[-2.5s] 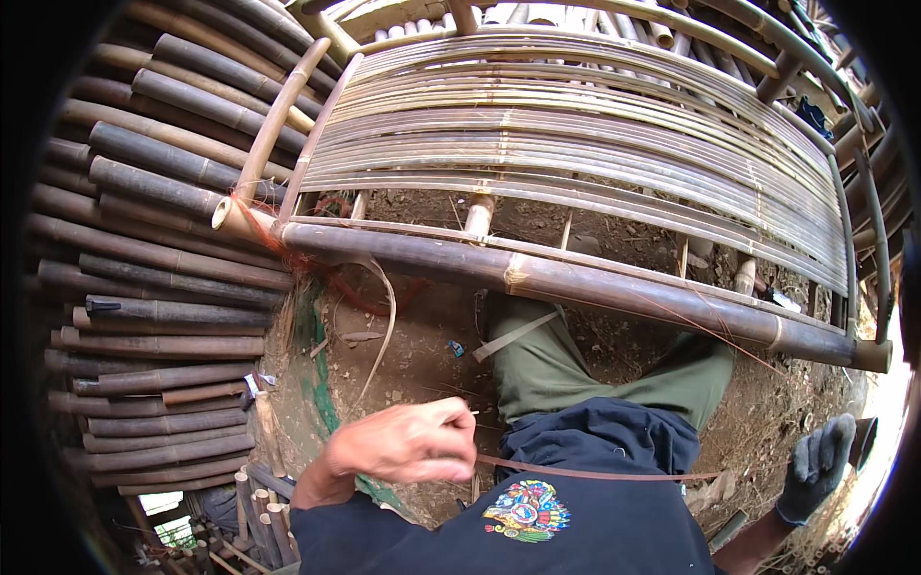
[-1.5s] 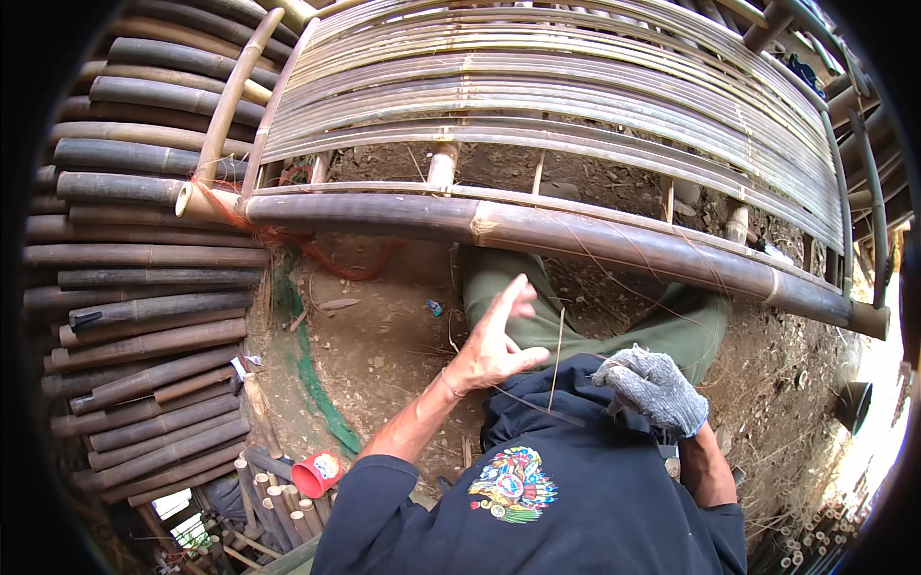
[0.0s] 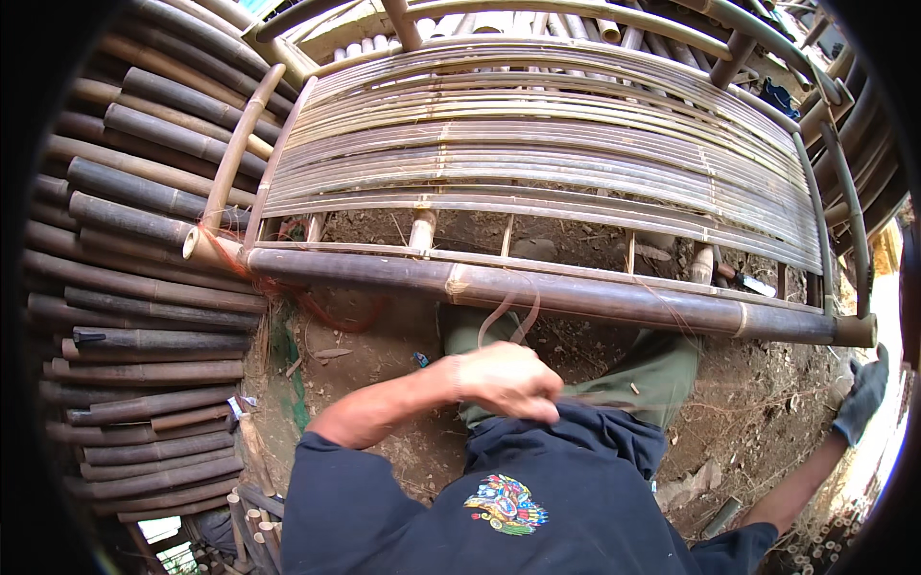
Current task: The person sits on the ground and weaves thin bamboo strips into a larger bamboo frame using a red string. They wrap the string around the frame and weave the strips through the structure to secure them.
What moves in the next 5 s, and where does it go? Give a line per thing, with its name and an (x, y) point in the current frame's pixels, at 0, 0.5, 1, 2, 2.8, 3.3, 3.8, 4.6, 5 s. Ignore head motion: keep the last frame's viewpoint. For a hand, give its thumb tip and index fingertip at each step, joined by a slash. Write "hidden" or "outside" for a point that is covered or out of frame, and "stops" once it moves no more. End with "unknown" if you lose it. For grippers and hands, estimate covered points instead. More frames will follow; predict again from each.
red binding string: (604, 400) (554, 288) (497, 248) (576, 341) (558, 281) (501, 305) (518, 329) (540, 304) (540, 304)
left hand: (554, 417)/(536, 403) (507, 273)/(498, 273) (495, 262)/(493, 265) (487, 274)/(488, 260) (490, 279)/(487, 284) (492, 281)/(493, 284) (534, 299)/(530, 282) (367, 250)/(347, 256) (369, 239)/(366, 241)
right hand: (867, 349)/(863, 341) (618, 326)/(613, 333) (510, 272)/(513, 275) (739, 518)/(742, 523) (549, 174)/(525, 212) (518, 363)/(508, 340) (527, 366)/(524, 354) (726, 422)/(736, 405) (714, 419)/(718, 407)

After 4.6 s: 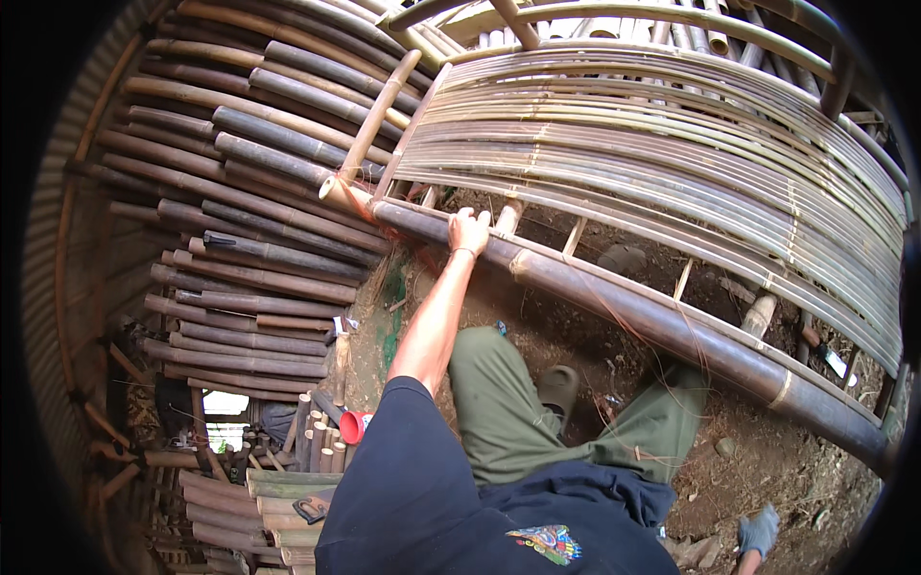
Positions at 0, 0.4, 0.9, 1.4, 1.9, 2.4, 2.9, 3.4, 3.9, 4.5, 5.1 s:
red binding string: hidden hidden hidden (446, 211) (384, 260) (515, 301) (436, 184) (462, 199) (440, 191) (423, 224) (367, 204)
left hand: (487, 211)/(472, 213) (497, 203)/(495, 205) (417, 206)/(402, 194) (439, 184)/(442, 189) (343, 326)/(348, 317) (463, 274)/(464, 263) (403, 162)/(409, 169) (453, 198)/(458, 198) (434, 190)/(438, 195) (426, 193)/(436, 193) (346, 236)/(347, 234)
right hand: (746, 516)/(766, 504) (738, 506)/(749, 496) (590, 382)/(607, 352) (443, 242)/(449, 227) (404, 231)/(408, 232) (713, 548)/(729, 534) (488, 211)/(491, 217) (473, 208)/(480, 215) (443, 201)/(448, 188) (416, 266)/(420, 253) (565, 250)/(590, 221)

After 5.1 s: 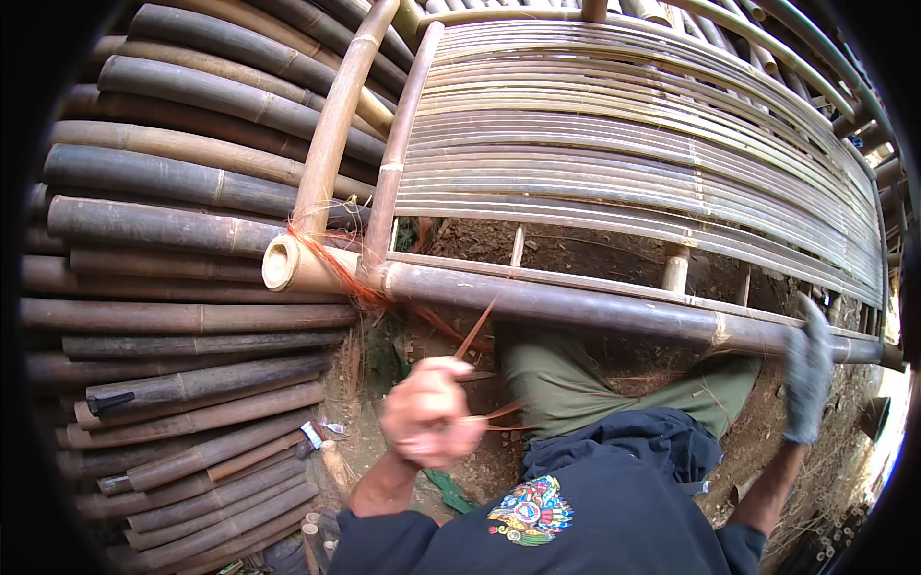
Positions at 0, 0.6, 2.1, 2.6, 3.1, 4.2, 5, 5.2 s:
red binding string: (475, 331) (435, 364) hidden hidden hidden (578, 391) (517, 242) (514, 235)
thin bamboo strip: (734, 256) (734, 256) (753, 257) (748, 301) (748, 294) (727, 296) stops
left hand: (470, 424)/(465, 416) (295, 467)/(315, 480) (472, 228)/(459, 200) (448, 231)/(431, 240) (445, 239)/(436, 243) (574, 465)/(589, 456) (507, 250)/(510, 240) (507, 245)/(504, 249)
right hand: (794, 329)/(806, 297) (509, 268)/(532, 283) (761, 254)/(763, 253) (754, 300)/(761, 302) (766, 289)/(766, 295) (568, 352)/(555, 332) (536, 257)/(539, 261) (540, 256)/(543, 255)

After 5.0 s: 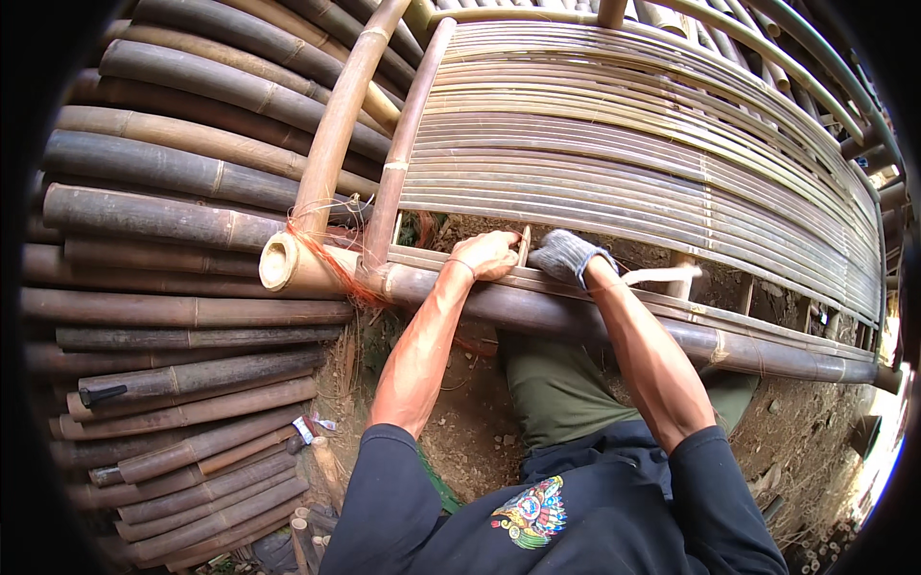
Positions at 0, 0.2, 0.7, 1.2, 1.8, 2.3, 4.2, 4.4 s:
red binding string: (521, 244) (519, 238) (567, 346) (625, 372) (581, 308) (517, 271) (560, 339) (557, 378)
left hand: (512, 253)/(515, 243) (513, 249)/(509, 252) (628, 489)/(628, 480) (665, 463)/(684, 434) (515, 255)/(496, 248) (486, 220)/(485, 236) (541, 315)/(555, 296) (607, 509)/(590, 491)
right hand: (540, 262)/(543, 266) (545, 262)/(548, 260) (623, 424)/(605, 358) (821, 502)/(814, 499) (799, 460)/(811, 452) (545, 285)/(556, 286) (580, 366)/(585, 383) (584, 294)/(559, 341)

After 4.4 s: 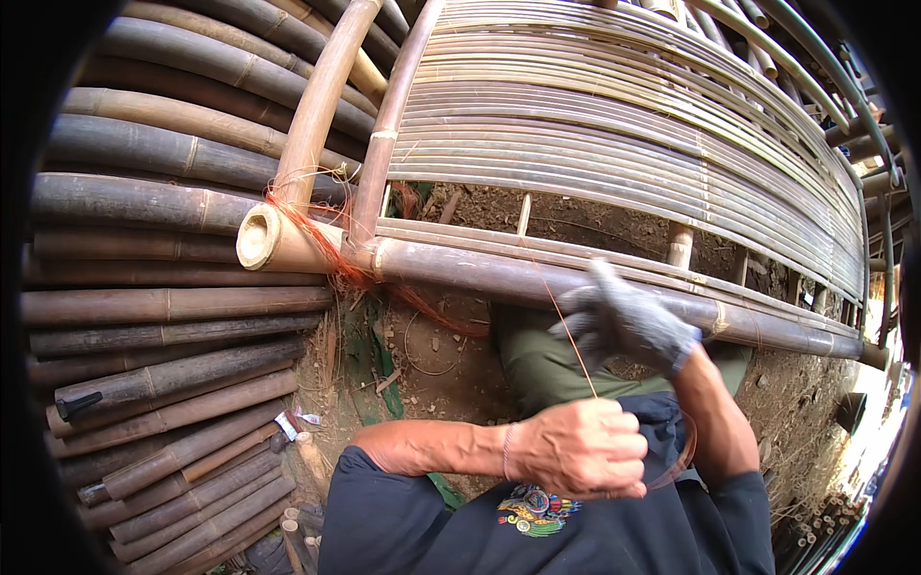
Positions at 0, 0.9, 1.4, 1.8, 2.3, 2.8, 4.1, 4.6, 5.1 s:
red binding string: hidden hidden (751, 327) (751, 327) (749, 363) (759, 338) (732, 349) (736, 331) (743, 300)
red binding string: (576, 349) (497, 305) (540, 279) (550, 285) stops
left hand: (635, 484)/(616, 467) (515, 240)/(504, 246) (514, 237)/(515, 214) (712, 305)/(731, 287) (747, 353)/(753, 344) (756, 295)/(749, 287) (756, 285)/(744, 282) (717, 290)/(706, 288) (717, 288)/(706, 283)
right hand: (593, 262)/(564, 314) (514, 304)/(513, 288) (567, 342)/(563, 333) (759, 405)/(791, 395) (750, 383)/(750, 385) (821, 351)/(852, 320) (796, 394)/(792, 391) (755, 470)/(767, 465) (743, 327)/(747, 331)

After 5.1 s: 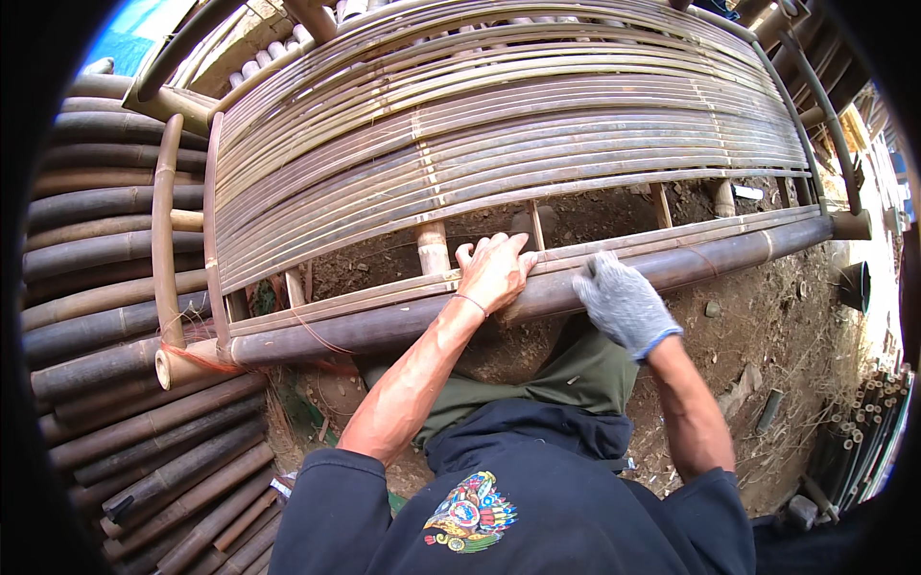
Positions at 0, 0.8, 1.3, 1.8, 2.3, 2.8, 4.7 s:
red binding string: (554, 260) (532, 302) (598, 326) (624, 290) stops
red binding string: (701, 256) (701, 256) (701, 256) (719, 285) (758, 346) (780, 240) (749, 337)
left hand: (531, 256)/(525, 253) (531, 259)/(530, 258) (617, 251)/(633, 222) (689, 292)/(705, 266) (684, 337)/(658, 320) (663, 229)/(646, 223) (734, 422)/(744, 408)
right hand: (572, 291)/(590, 289) (543, 362)/(537, 341) (664, 351)/(651, 368) (700, 301)/(698, 293) (784, 348)/(777, 383) (812, 270)/(802, 282) (696, 275)/(694, 270)

